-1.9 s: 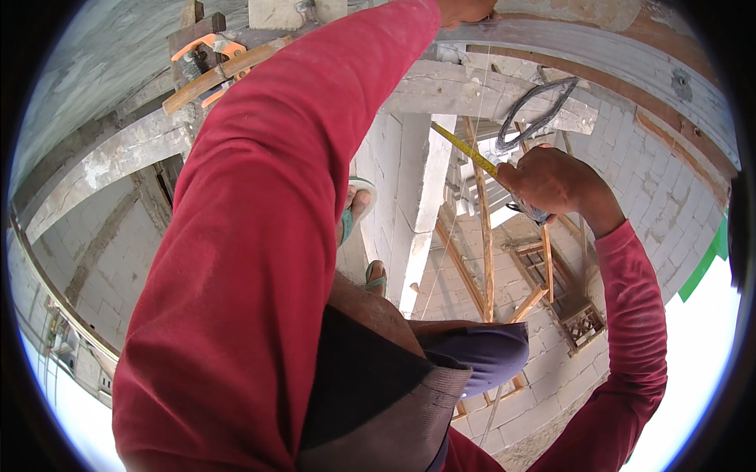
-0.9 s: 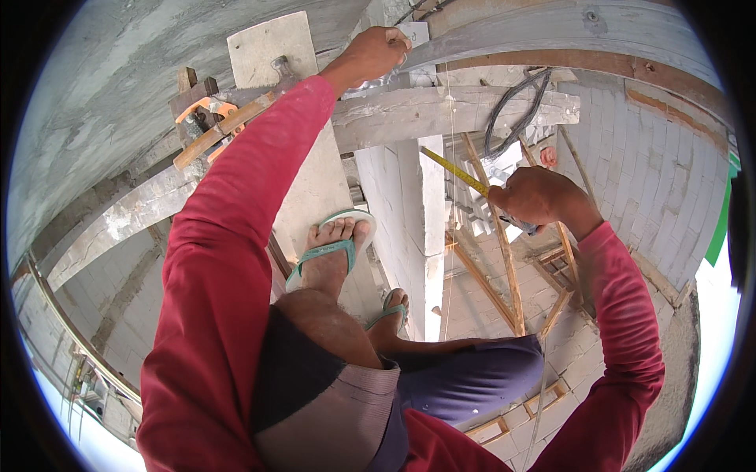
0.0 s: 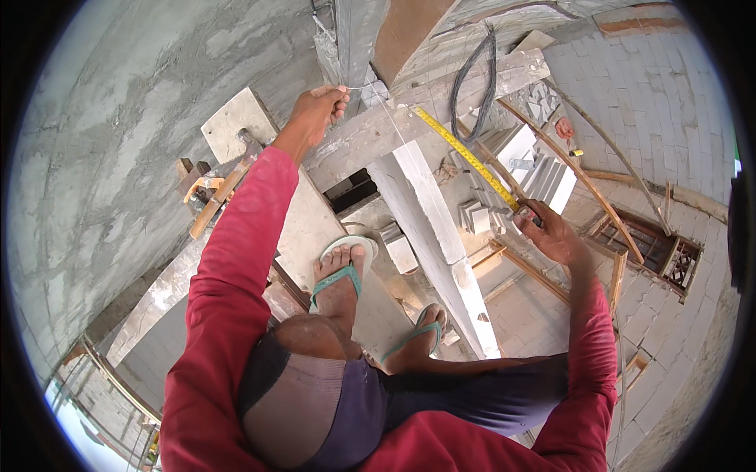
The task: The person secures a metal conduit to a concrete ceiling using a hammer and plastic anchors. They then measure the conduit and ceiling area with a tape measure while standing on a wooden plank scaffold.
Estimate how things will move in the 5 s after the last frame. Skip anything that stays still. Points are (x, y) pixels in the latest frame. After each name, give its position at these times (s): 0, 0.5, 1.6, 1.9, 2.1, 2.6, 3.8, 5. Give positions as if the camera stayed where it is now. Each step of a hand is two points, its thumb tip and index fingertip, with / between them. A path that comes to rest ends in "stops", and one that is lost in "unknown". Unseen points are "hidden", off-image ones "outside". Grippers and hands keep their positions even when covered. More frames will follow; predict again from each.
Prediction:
red tape measure with yellow blade: (528, 216) (445, 134) (419, 119) (411, 115) (411, 115) (411, 115) (411, 115) (421, 121)
thin white string line: (395, 127) (396, 134) (407, 133) (411, 131) (411, 131) (412, 137) (403, 147) (463, 312)
left hand: (344, 88)/(348, 93) (342, 90)/(346, 95) (337, 87)/(343, 94) (347, 50)/(349, 43) (350, 47)/(350, 49) (335, 74)/(336, 75) (342, 85)/(339, 74) (357, 104)/(330, 85)
right hand: (515, 220)/(523, 201) (427, 143)/(449, 119) (397, 60)/(384, 70) (378, 64)/(380, 67) (362, 56)/(369, 55) (381, 72)/(378, 72) (365, 83)/(359, 72) (422, 125)/(417, 94)

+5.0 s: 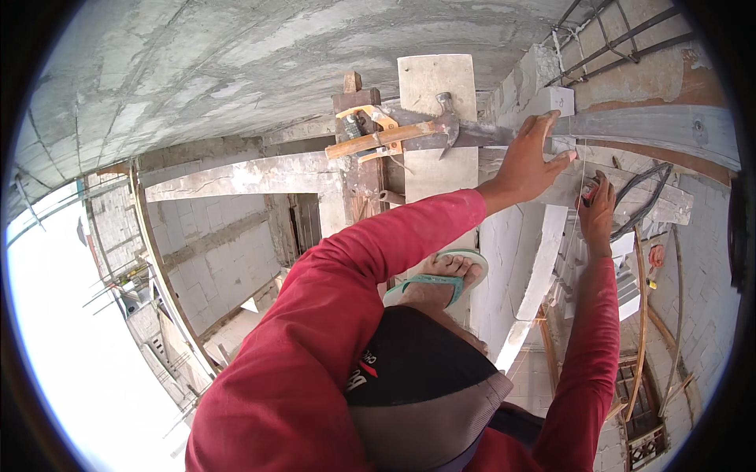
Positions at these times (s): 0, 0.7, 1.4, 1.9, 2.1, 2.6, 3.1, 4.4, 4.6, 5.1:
red tape measure with yellow blade: (587, 196) (616, 361) outside (462, 465) (463, 459) (461, 458) (460, 461) (451, 467) (450, 467) outside
left hand: (568, 158)/(553, 119) (623, 336)/(620, 313) (570, 280)/(584, 285) (543, 255)/(558, 262) (542, 252)/(557, 261) (543, 245)/(557, 253) (541, 244)/(554, 249) (544, 253)/(560, 255) unknown
right hand: (584, 198)/(598, 170) (610, 352)/(644, 335) outside (460, 470)/(464, 470) (462, 464)/(465, 464) (460, 463)/(462, 462) (459, 466)/(460, 466) (448, 469)/(452, 469) (446, 469)/(451, 469) outside

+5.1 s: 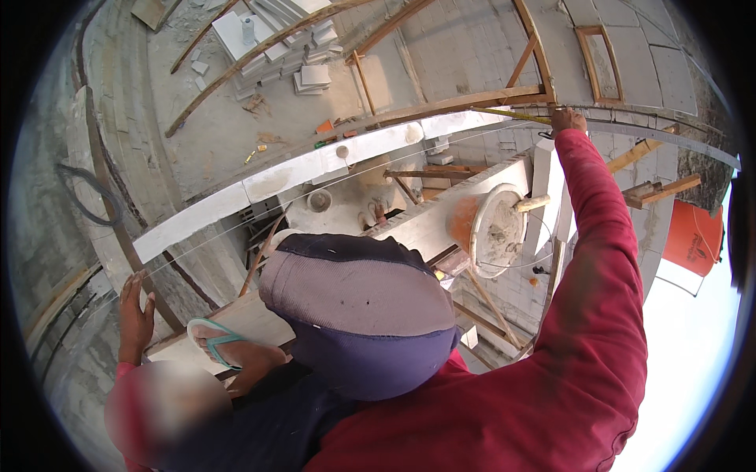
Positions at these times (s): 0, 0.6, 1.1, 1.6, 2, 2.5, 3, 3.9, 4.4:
red tape measure with yellow blade: (558, 122) (560, 118) (556, 120) (558, 123) (556, 122) (517, 81) (166, 220) (173, 384) (179, 371)
left hand: (148, 297)/(141, 272) (109, 337)/(99, 316) (109, 337)/(100, 319) (110, 336)/(101, 318) (111, 335)/(102, 317) (115, 328)/(102, 316) (151, 394)/(141, 370) (188, 378)/(162, 381) (199, 364)/(167, 364)
right hand: (558, 129)/(558, 121) (559, 116)/(559, 114) (556, 118)/(555, 112) (556, 122)/(554, 120) (555, 121)/(554, 120) (512, 79)/(505, 53) (190, 222)/(155, 192) (166, 362)/(160, 344) (162, 295)/(156, 284)

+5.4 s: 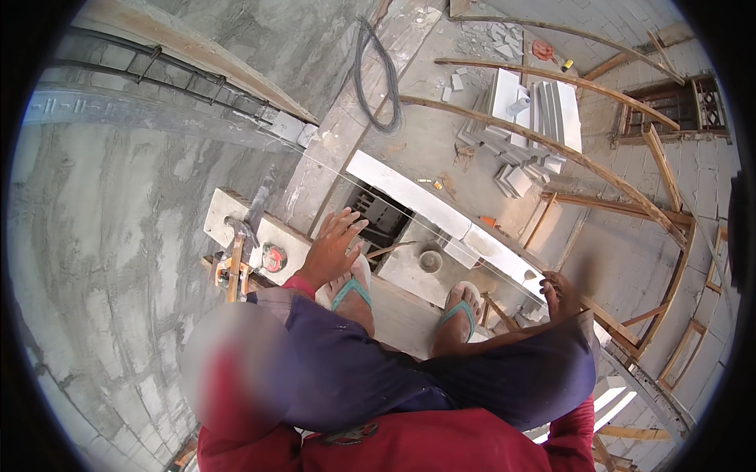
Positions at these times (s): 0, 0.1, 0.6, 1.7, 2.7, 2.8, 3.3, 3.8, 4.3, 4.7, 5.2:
red tape measure with yellow blade: (273, 257) (273, 257) (273, 257) (274, 252) (317, 252) (320, 253) (341, 259) (412, 190) (484, 165) (498, 162) (507, 186)
left hand: (359, 244)/(367, 221) (352, 255)/(358, 233) (260, 270)/(249, 261) (240, 283)/(231, 276) (301, 243)/(308, 244) (303, 243)/(310, 245) (330, 255)/(328, 250) (249, 191)/(251, 190) (346, 237)/(348, 227) (381, 270)/(382, 263) (379, 267)/(380, 261)
right hand: (547, 284)/(545, 275) (542, 282)/(540, 273) (544, 257)/(542, 249) (281, 265)/(270, 251) (315, 237)/(320, 224) (314, 242)/(320, 226) (342, 273)/(336, 237) (434, 200)/(415, 169) (481, 174)/(477, 149) (495, 171)/(490, 147) (503, 192)/(502, 171)

